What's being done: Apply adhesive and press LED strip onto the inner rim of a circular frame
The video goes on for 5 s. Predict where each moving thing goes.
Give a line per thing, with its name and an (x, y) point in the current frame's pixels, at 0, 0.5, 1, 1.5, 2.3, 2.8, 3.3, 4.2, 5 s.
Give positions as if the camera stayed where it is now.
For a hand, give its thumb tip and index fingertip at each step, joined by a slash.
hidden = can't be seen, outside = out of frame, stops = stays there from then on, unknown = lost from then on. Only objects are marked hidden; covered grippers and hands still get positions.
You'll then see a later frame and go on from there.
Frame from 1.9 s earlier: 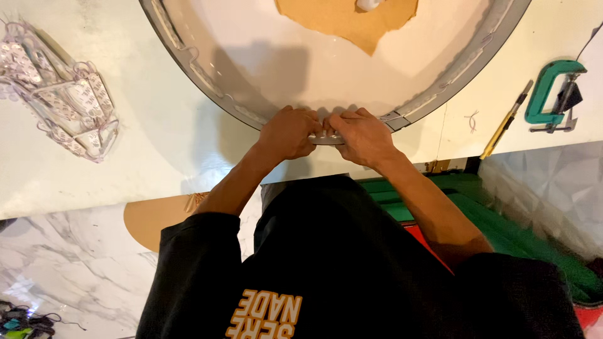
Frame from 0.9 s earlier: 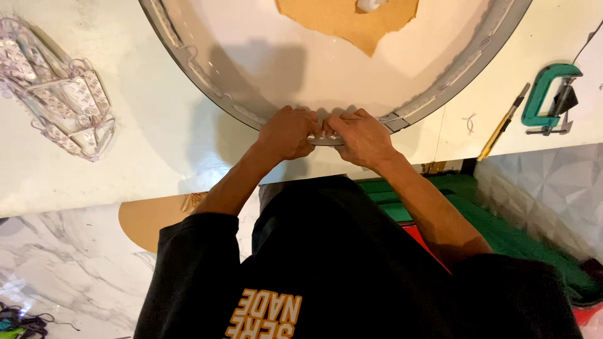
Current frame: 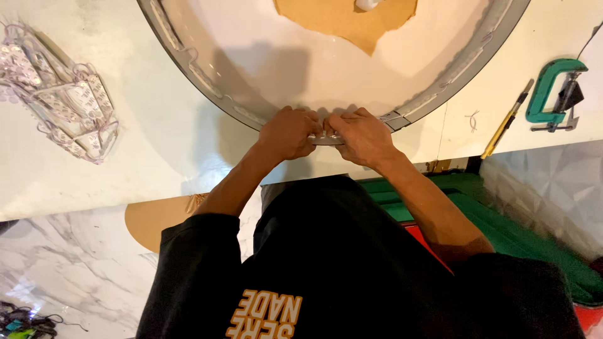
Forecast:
large round frame with gray rim: (334, 38) (334, 38) (334, 38) (338, 23) (347, 40) stops
white LED module strip: (325, 136) (326, 135) (337, 131) (337, 131) (337, 131) (337, 132) (334, 136) (343, 136) (340, 135)
left hand: (312, 143)/(312, 142) (310, 145)/(316, 136) (199, 52)/(128, 23) (184, 67)/(184, 62) (327, 161)/(317, 121) (325, 142)/(326, 130) (322, 141)/(328, 137) (330, 144)/(334, 142) (328, 144)/(335, 141)
right hand: (340, 144)/(336, 134) (337, 147)/(333, 127) (440, 95)/(475, 86) (431, 97)/(469, 57) (370, 94)/(362, 88) (343, 125)/(335, 130) (339, 133)/(333, 130) (344, 133)/(335, 128) (336, 133)/(330, 122)

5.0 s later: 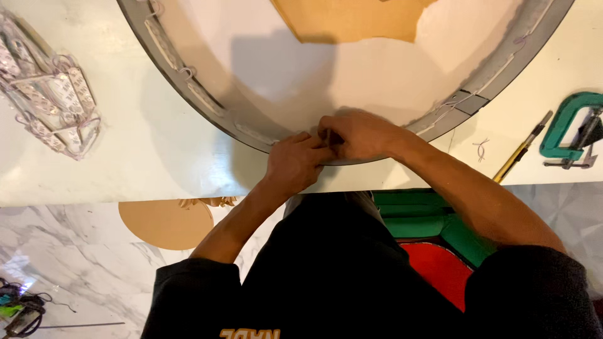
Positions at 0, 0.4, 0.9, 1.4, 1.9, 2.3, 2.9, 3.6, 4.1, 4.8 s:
white LED module strip: (334, 153) (341, 154) (339, 154) (335, 154) (334, 155) (332, 156) (333, 156) (336, 156) (346, 151) (347, 153)
left hand: (322, 162)/(329, 159) (320, 163)/(327, 160) (315, 167)/(323, 159) (317, 166)/(327, 160) (320, 168)/(332, 144) (316, 168)/(329, 139) (322, 168)/(324, 149) (320, 164)/(326, 160) stops
right hand: (330, 152)/(325, 139) (324, 150)/(327, 138) (331, 148)/(327, 143) (343, 168)/(338, 165) (339, 167)/(342, 165) (339, 158)/(341, 159) (338, 161)/(339, 157) (343, 174)/(337, 158) (379, 9)/(409, 19) (385, 121)/(376, 112)

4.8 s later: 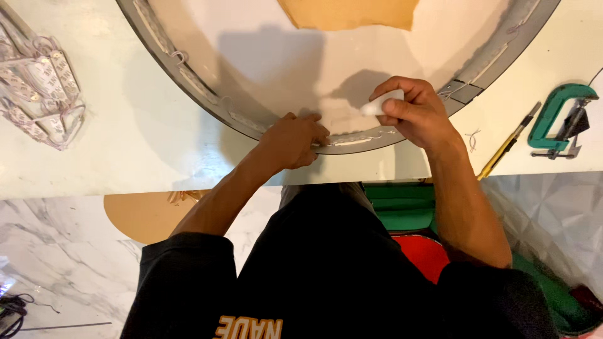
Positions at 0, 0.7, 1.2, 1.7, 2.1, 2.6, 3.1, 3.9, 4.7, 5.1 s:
small white glue bottle: (383, 103) (362, 108) (359, 109) (355, 111) (352, 111) (350, 112) (391, 76) hidden hidden hidden
right hand: (383, 106)/(374, 98) (352, 113)/(350, 113) (351, 116)/(348, 116) (347, 116)/(345, 117) (344, 117)/(343, 118) (345, 119)/(344, 121) (392, 77)/(395, 68) unknown

